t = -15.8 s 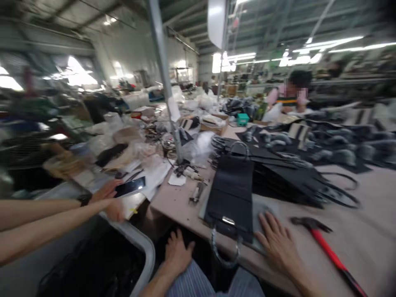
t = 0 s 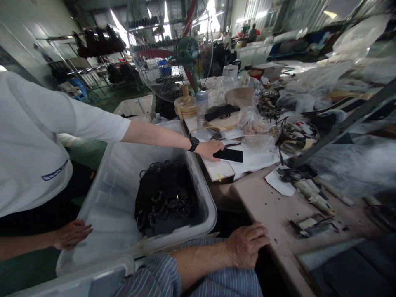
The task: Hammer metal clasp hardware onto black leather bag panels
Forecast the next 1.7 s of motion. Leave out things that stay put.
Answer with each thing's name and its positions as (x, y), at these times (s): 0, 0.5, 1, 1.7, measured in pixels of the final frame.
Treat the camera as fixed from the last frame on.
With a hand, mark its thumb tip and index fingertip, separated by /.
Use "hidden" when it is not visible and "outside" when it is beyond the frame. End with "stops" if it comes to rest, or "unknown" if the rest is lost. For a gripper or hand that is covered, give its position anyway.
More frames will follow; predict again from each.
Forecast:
black leather bag panel with handles and clasp: (362, 276) outside outside outside

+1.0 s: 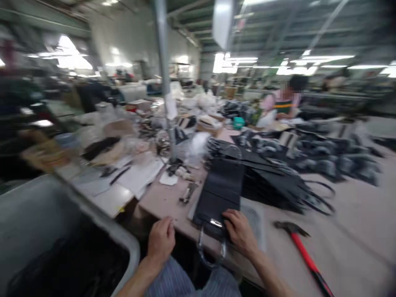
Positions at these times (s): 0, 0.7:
left hand: (177, 219)/(181, 216) (218, 180)/(214, 176)
right hand: (231, 219)/(229, 215) (239, 217)/(238, 207)

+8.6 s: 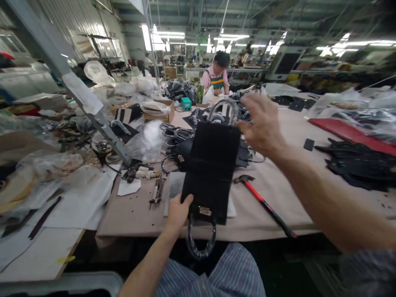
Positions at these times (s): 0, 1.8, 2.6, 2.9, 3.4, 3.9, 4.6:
black leather bag panel with handles and clasp: (210, 172) (202, 172) (203, 168) (206, 168) (204, 170) (205, 170) (206, 167)
slim metal hand tool: (160, 189) (160, 189) (160, 189) (160, 189) (160, 189) (161, 189) (190, 179)
left hand: (192, 197)/(192, 199) (199, 202)/(202, 201) (199, 199)/(201, 197) (199, 198)/(201, 196) (196, 196)/(197, 194) (160, 197)/(154, 200) (201, 190)/(196, 185)
right hand: (233, 132)/(234, 116) (214, 200)/(208, 195) (218, 198)/(213, 198) (229, 200)/(223, 195) (219, 203)/(215, 197) (220, 203)/(216, 197) (223, 205)/(224, 191)

